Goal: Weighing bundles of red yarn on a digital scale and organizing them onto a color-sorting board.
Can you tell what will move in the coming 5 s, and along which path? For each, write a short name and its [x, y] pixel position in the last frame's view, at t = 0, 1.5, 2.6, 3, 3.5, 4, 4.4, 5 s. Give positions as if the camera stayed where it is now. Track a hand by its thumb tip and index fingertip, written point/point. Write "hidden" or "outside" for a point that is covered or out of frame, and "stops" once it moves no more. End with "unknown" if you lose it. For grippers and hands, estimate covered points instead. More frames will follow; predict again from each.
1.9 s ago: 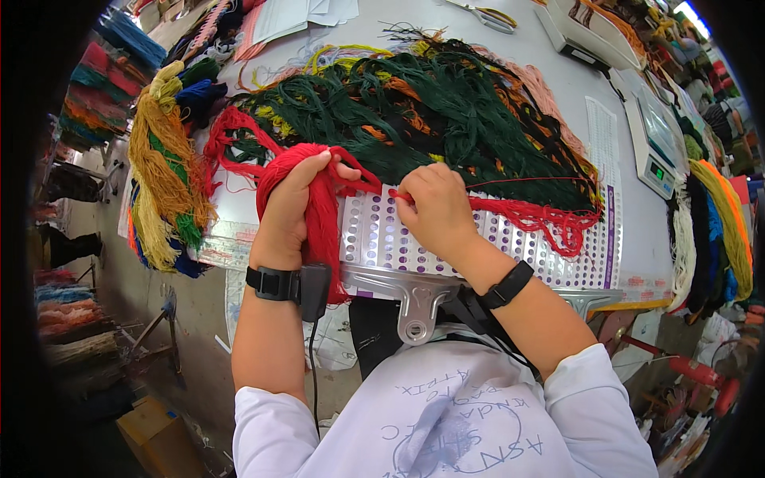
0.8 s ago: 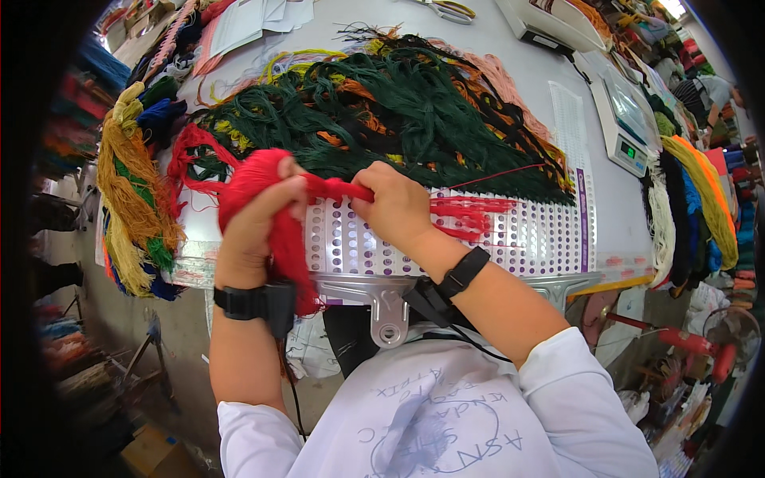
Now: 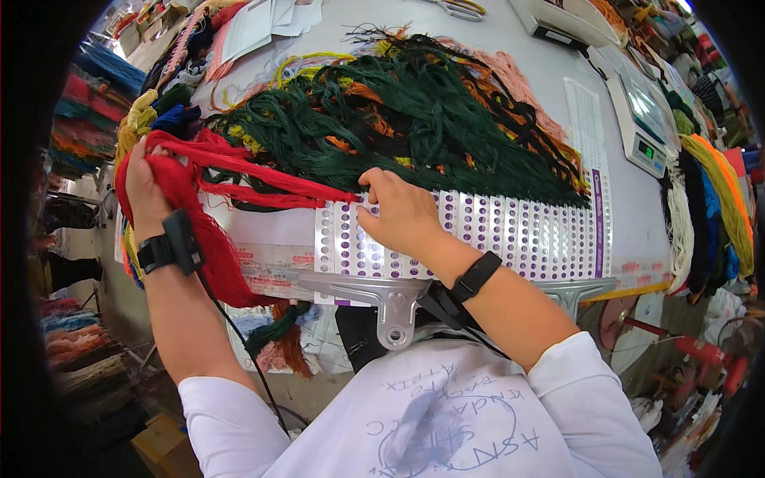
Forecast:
large red yarn skein: [179, 191] [271, 294] [257, 286] [238, 327] [186, 349] [272, 271] [273, 272] [280, 271]
small red yarn bundle: [275, 179] [249, 183] [249, 183] [249, 183] hidden hidden hidden hidden
small red yarn bundle: hidden hidden hidden [457, 206] [591, 220] [680, 97] [648, 111] [645, 118]
left hand: [154, 130]/[160, 134] [328, 312]/[313, 220] [303, 318]/[307, 214] [148, 369]/[145, 354] [129, 328]/[125, 317] [249, 232]/[260, 247] [247, 237]/[257, 249] [251, 231]/[258, 245]
right hand: [370, 207]/[372, 187] [353, 302]/[347, 295] [356, 261]/[352, 268] [597, 122]/[594, 128] [713, 176]/[705, 176] unknown

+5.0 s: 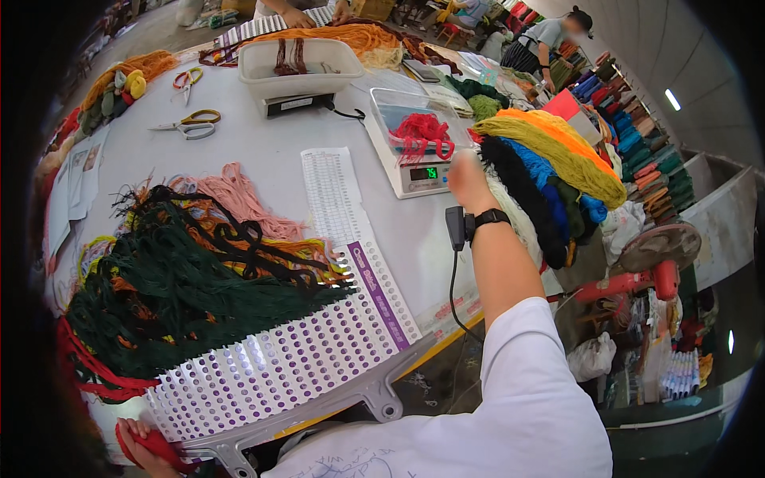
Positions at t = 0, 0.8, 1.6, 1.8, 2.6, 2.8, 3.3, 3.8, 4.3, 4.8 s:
large red yarn skein: [153, 445] [140, 475] [167, 468] [166, 470] [167, 464] [166, 464] hidden hidden [137, 401] [137, 382]
small red yarn bundle: [422, 134] [424, 139] [204, 418] [199, 420] [204, 413] [204, 411] [335, 309] [317, 346] [266, 334] [263, 335]
right hand: [460, 152]/[453, 162] [501, 125]/[497, 131] [210, 465]/[209, 463] [208, 464]/[209, 463] [215, 458]/[214, 453] [210, 444]/[208, 443] [471, 201]/[461, 202] [307, 285]/[296, 282] [177, 371]/[181, 368] [183, 388]/[182, 383]

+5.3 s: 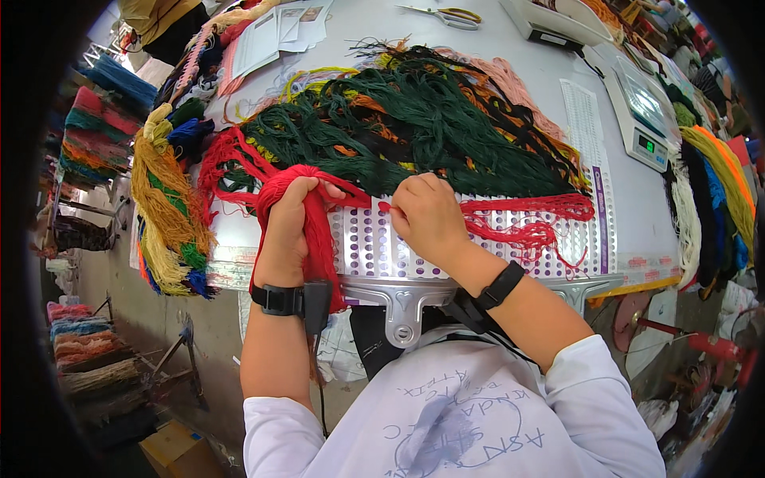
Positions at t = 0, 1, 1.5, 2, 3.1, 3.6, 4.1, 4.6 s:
large red yarn skein: [305, 209] [257, 242] [273, 241] [262, 239] [325, 236] [306, 249] stops
small red yarn bundle: [508, 209] [322, 201] [328, 199] [321, 200] [281, 150] stops
left hand: [314, 179]/[323, 179] [249, 190]/[245, 197] [266, 185]/[262, 196] [250, 183]/[247, 193] [358, 231]/[381, 185] [352, 261]/[359, 200] [346, 261]/[358, 204] [353, 260]/[350, 197]
right hand: [398, 207]/[402, 199] [393, 212]/[396, 204] [398, 202]/[399, 196] [391, 208]/[395, 199] [384, 251]/[377, 246] [390, 248]/[385, 255] [374, 258]/[373, 258] [374, 253]/[372, 255]

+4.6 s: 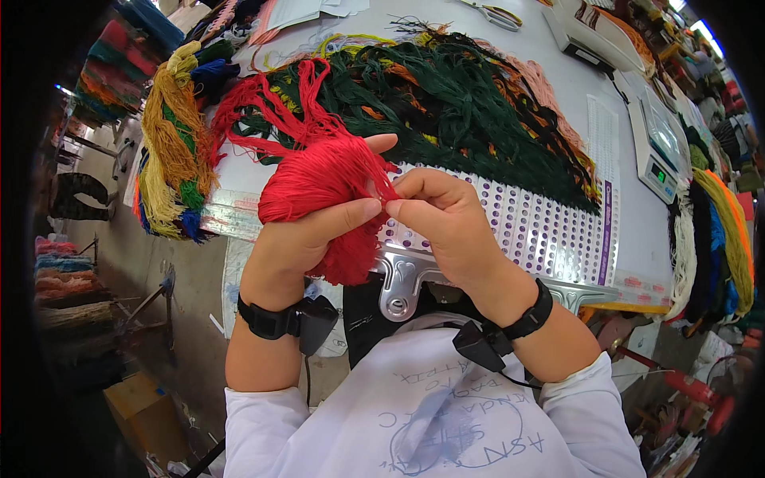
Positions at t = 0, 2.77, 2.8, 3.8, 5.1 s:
large red yarn skein: [320, 185] hidden hidden [338, 195] [362, 227]
small red yarn bundle: hidden [662, 144] [661, 143] [663, 143] [525, 165]
left hand: [376, 206]/[382, 145] [325, 162]/[342, 174] [324, 162]/[342, 174] [323, 156]/[329, 178] [427, 229]/[446, 203]
right hand: [395, 208]/[393, 210] [676, 160]/[676, 163] [675, 168]/[671, 170] [677, 189]/[667, 191] [448, 238]/[434, 247]

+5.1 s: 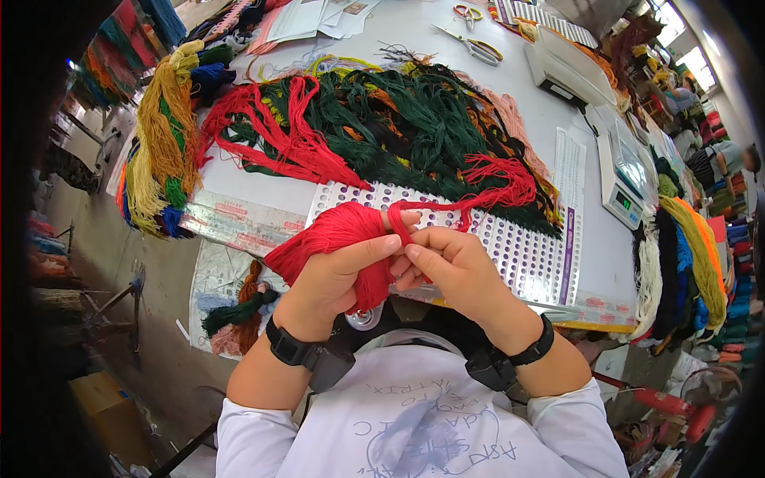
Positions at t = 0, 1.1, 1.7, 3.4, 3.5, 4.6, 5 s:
large red yarn skein: [335, 233] [338, 222] [215, 243] [326, 175] [329, 173] [235, 180] [209, 146]
small red yarn bundle: [490, 191] [494, 194] [518, 214] [486, 243] [486, 244] [314, 173] [294, 152]
left hand: [392, 238]/[412, 217] [394, 230]/[404, 193] [132, 195]/[130, 152] [342, 143]/[351, 150] [351, 147]/[360, 154] [238, 132]/[233, 140] [208, 82]/[212, 84]
right hand: [412, 249]/[399, 257] [414, 238]/[406, 241] [661, 229]/[657, 227] [406, 196]/[411, 191] [406, 196]/[410, 190] [392, 201]/[398, 191] [391, 198]/[395, 178]

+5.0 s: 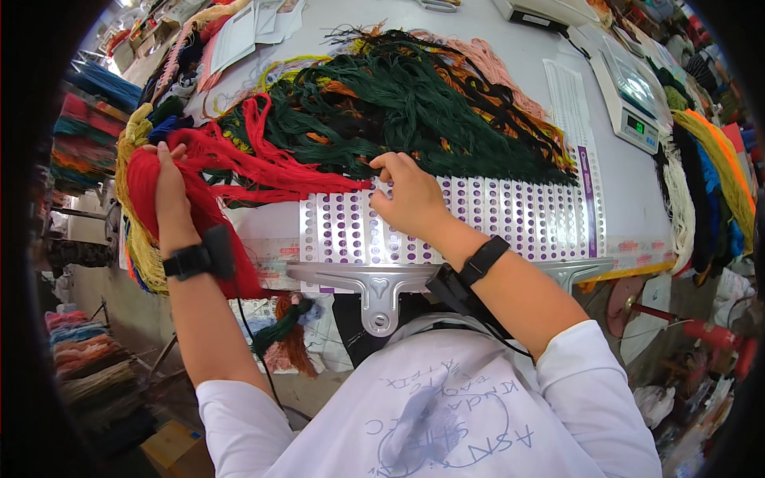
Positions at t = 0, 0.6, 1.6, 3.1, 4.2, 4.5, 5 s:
large red yarn skein: [191, 197] [272, 197] [252, 201] [268, 238] [216, 331] [233, 282] [272, 224]
small red yarn bundle: hidden hidden hidden hidden [466, 163] [544, 176] [658, 77]
left hand: [166, 141]/[172, 139] [273, 141]/[270, 141] [259, 147]/[256, 140] [299, 242]/[307, 198] [168, 294]/[153, 263] [203, 237]/[191, 181] [293, 170]/[300, 174]
right hand: [382, 191]/[381, 168] [332, 329]/[335, 270] [324, 291]/[323, 297] [327, 225]/[330, 227] [594, 102]/[593, 106] [665, 126]/[660, 129] unknown

